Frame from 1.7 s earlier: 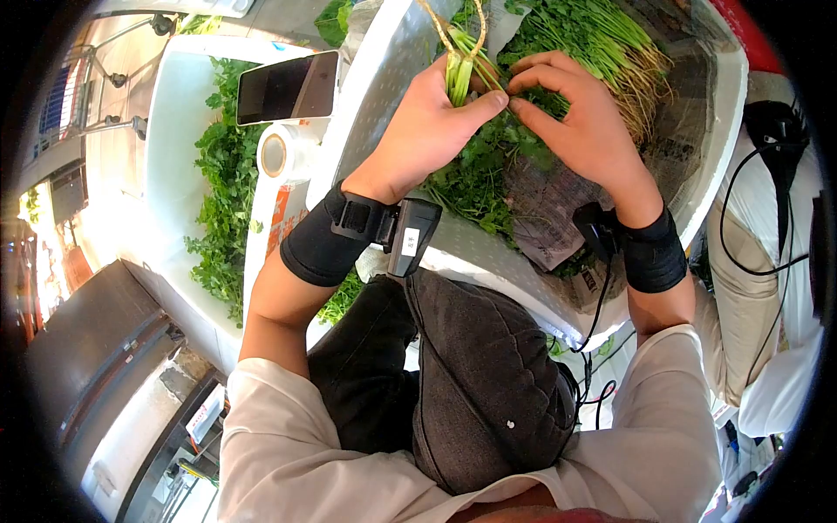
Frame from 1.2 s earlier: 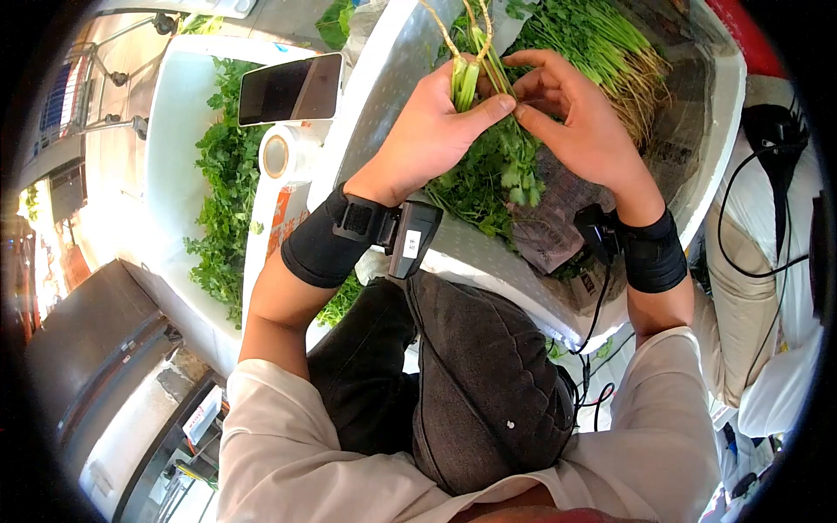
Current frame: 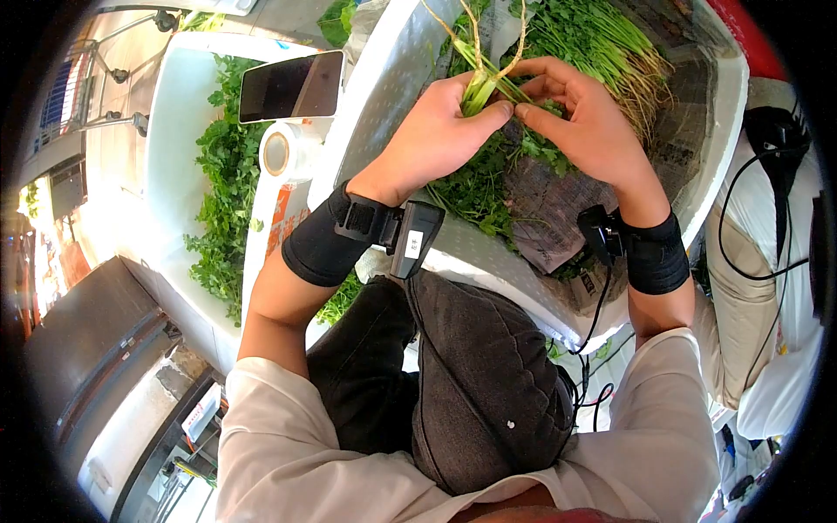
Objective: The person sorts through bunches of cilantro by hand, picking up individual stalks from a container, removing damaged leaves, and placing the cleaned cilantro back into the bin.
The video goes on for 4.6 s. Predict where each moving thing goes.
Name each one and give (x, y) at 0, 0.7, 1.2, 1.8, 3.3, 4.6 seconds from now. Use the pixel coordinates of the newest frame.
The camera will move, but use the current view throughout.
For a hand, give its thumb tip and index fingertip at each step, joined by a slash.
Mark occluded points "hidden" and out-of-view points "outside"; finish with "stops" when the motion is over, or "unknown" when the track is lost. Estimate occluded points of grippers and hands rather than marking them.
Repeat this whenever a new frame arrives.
bunch of cilantro with roots: (481, 92) (487, 102) (485, 99) (486, 104) (447, 80) (462, 93)
left hand: (510, 104)/(506, 93) (509, 114)/(504, 96) (504, 109)/(496, 97) (509, 119)/(497, 106) (464, 69)/(479, 53) (455, 44)/(486, 49)
right hand: (519, 108)/(509, 70) (523, 114)/(514, 83) (529, 110)/(526, 93) (515, 99)/(510, 91) (514, 83)/(512, 75) (524, 75)/(521, 57)

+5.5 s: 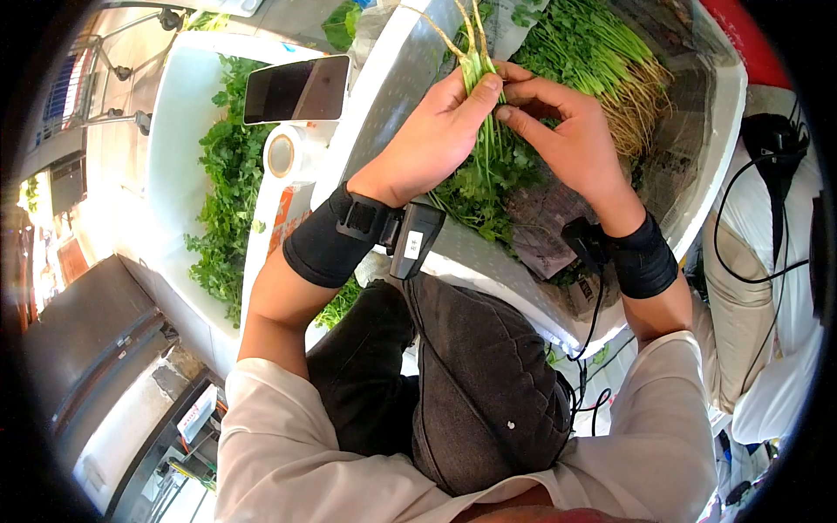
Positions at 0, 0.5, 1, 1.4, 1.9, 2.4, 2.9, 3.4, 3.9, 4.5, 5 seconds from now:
bunch of cilantro with roots: (483, 111) (475, 105) (464, 107) (463, 112) (500, 103) (493, 125) (482, 99) (458, 100) (447, 101) (469, 100) (459, 101)
thin cilantro stalk with root: hidden hidden hidden hidden hidden hidden hidden (617, 1) (646, 34) (532, 145) (503, 133)
left hand: (493, 77)/(520, 71) (468, 59)/(495, 61) (471, 68)/(490, 75) (463, 54)/(472, 81) (481, 63)/(508, 110) (496, 71)/(517, 105) (489, 61)/(490, 105) (441, 40)/(466, 76) (416, 34)/(453, 64) (514, 94)/(510, 91) (497, 81)/(498, 74)
right hand: (505, 111)/(504, 91) (498, 140)/(490, 121) (493, 155)/(490, 137) (491, 194)/(489, 182) (522, 91)/(518, 78) (601, 97)/(608, 94) (599, 84)/(603, 81) (677, 30)/(672, 20) (703, 40)/(704, 33) (528, 86)/(512, 72) (519, 97)/(505, 56)

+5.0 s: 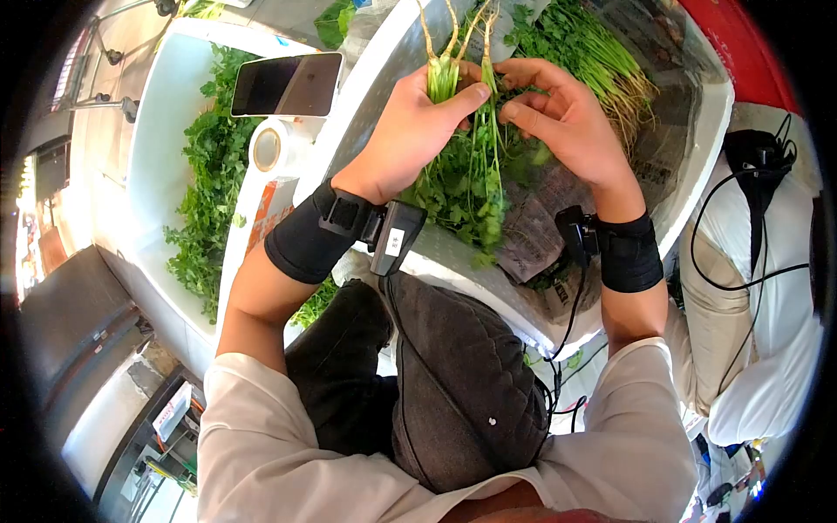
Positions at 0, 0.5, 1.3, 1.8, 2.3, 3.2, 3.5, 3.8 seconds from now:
bunch of cilantro with roots: (447, 105) (457, 106) (450, 111) (451, 107) (462, 115) (431, 108) (435, 115) (434, 116)
thin cilantro stalk with root: (488, 137) (484, 145) (474, 138) (473, 143) (476, 137) (454, 125) stops
left hand: (486, 87)/(487, 80) (495, 104)/(493, 95) (471, 82)/(484, 82) (479, 98)/(483, 89) (487, 116)/(477, 101) (448, 66)/(445, 64) stops
right hand: (506, 103)/(496, 63) (517, 102)/(519, 84) (499, 116)/(494, 95) (516, 97)/(513, 93) (533, 88)/(532, 82) (535, 121)/(521, 107) (538, 167)/(532, 140) (531, 194)/(522, 158)

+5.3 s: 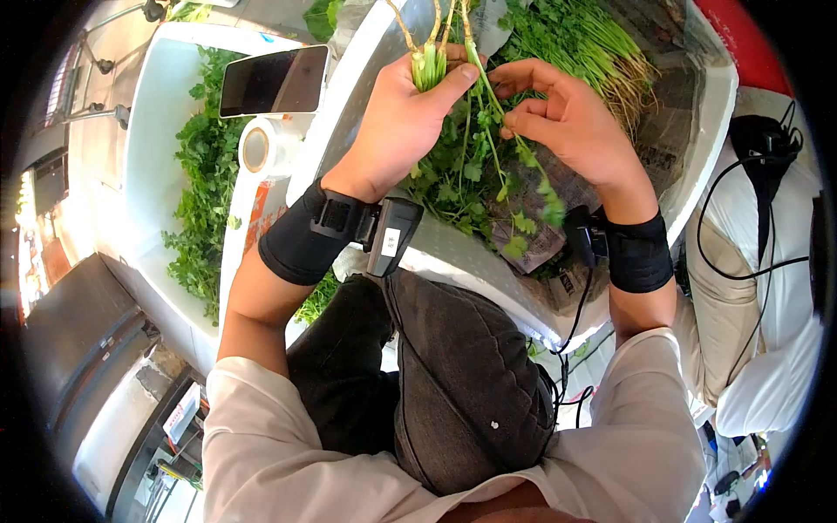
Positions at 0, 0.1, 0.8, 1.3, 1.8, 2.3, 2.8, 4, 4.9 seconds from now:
bunch of cilantro with roots: (433, 92) (432, 91) (439, 96) (434, 97) (438, 98) (436, 97) (442, 95) (458, 99) (422, 99)
thin cilantro stalk with root: (493, 107) (494, 107) (496, 133) (493, 135) (501, 136) (499, 132) (506, 135) (495, 139) (480, 107)
left hand: (474, 68)/(477, 67) (472, 70)/(475, 68) (482, 79)/(480, 76) (477, 80)/(478, 86) (486, 85)/(489, 92) (478, 72)/(489, 82) (479, 81)/(488, 88) (509, 98)/(510, 101) (452, 50)/(475, 53)
right hand: (507, 113)/(492, 74) (506, 109)/(491, 73) (510, 96)/(501, 68) (506, 106)/(497, 74) (511, 99)/(502, 79) (513, 104)/(498, 79) (513, 105)/(500, 89) (523, 71)/(526, 50) (503, 107)/(486, 82)

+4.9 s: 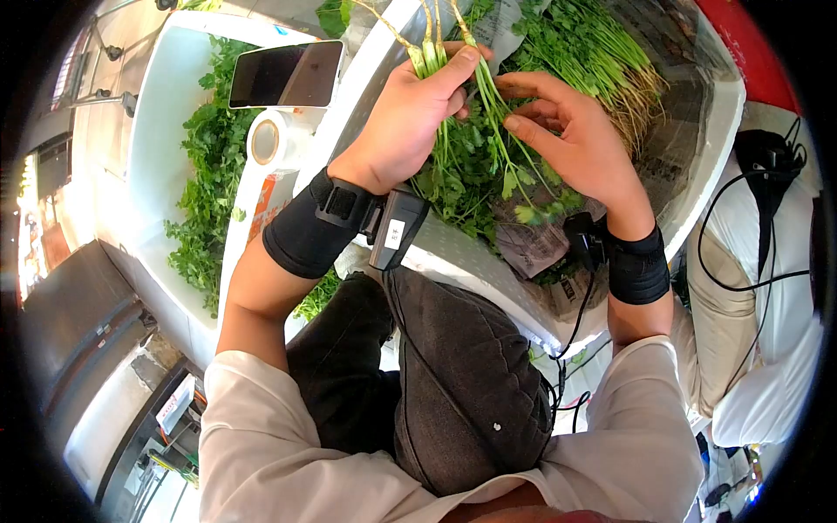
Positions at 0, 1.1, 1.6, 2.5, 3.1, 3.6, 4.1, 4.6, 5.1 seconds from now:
bunch of cilantro with roots: (437, 99) (451, 102) (452, 105) (476, 120) (456, 111) (478, 111) (477, 104) (475, 112) (463, 109)
thin cilantro stalk with root: (493, 111) (500, 118) (488, 121) (504, 142) (490, 118) hidden hidden hidden hidden
left hand: (469, 53)/(491, 57) (484, 62)/(508, 70) (483, 69)/(501, 78) (511, 105)/(510, 105) (473, 62)/(488, 61) (490, 69)/(504, 63) (485, 66)/(496, 70) (492, 65)/(503, 77) (501, 71)/(492, 89)
right hand: (516, 112)/(500, 87) (506, 112)/(502, 108) (511, 105)/(511, 101) (595, 54)/(596, 44) (497, 100)/(490, 91) (503, 97)/(493, 84) (511, 91)/(509, 77) (601, 84)/(607, 69) (582, 136)/(574, 115)

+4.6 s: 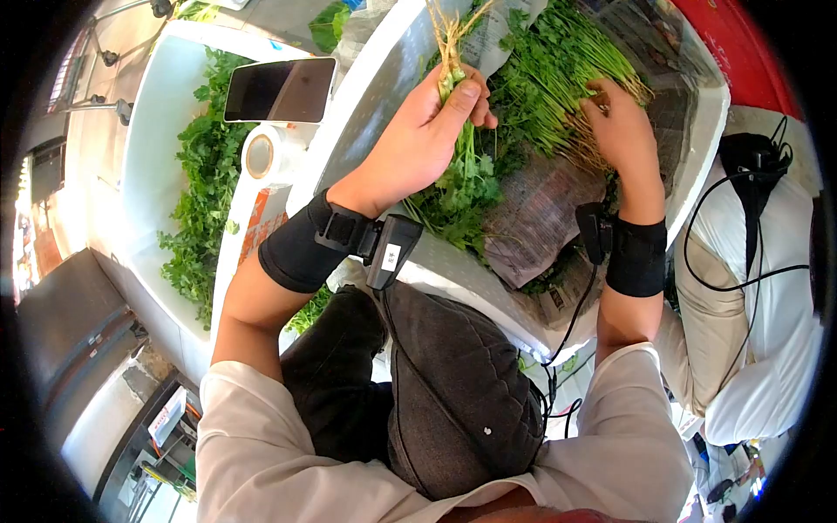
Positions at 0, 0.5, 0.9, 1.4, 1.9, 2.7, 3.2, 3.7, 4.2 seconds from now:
bunch of cilantro with roots: (462, 128) (451, 126) (446, 123) (442, 117) (436, 114) (440, 111) (459, 124) (432, 119) (440, 113)
leafy cilantro stalk with root: hidden hidden hidden (561, 98) (582, 68) (551, 114) (513, 138) (491, 110) (503, 117)
left hand: (478, 83)/(489, 94) (487, 88)/(478, 106) (482, 91)/(478, 99) (486, 93)/(479, 98) (481, 87)/(473, 97) (477, 93)/(479, 96) (506, 130)/(506, 118) (472, 87)/(485, 85) (480, 91)/(482, 94)
right hand: (586, 97)/(592, 81) (568, 148)/(560, 128) (566, 130)/(562, 111) (590, 92)/(593, 87) (644, 60)/(658, 52) (570, 72)/(570, 46) (523, 94)/(525, 59) (507, 122)/(498, 72) (521, 114)/(505, 81)

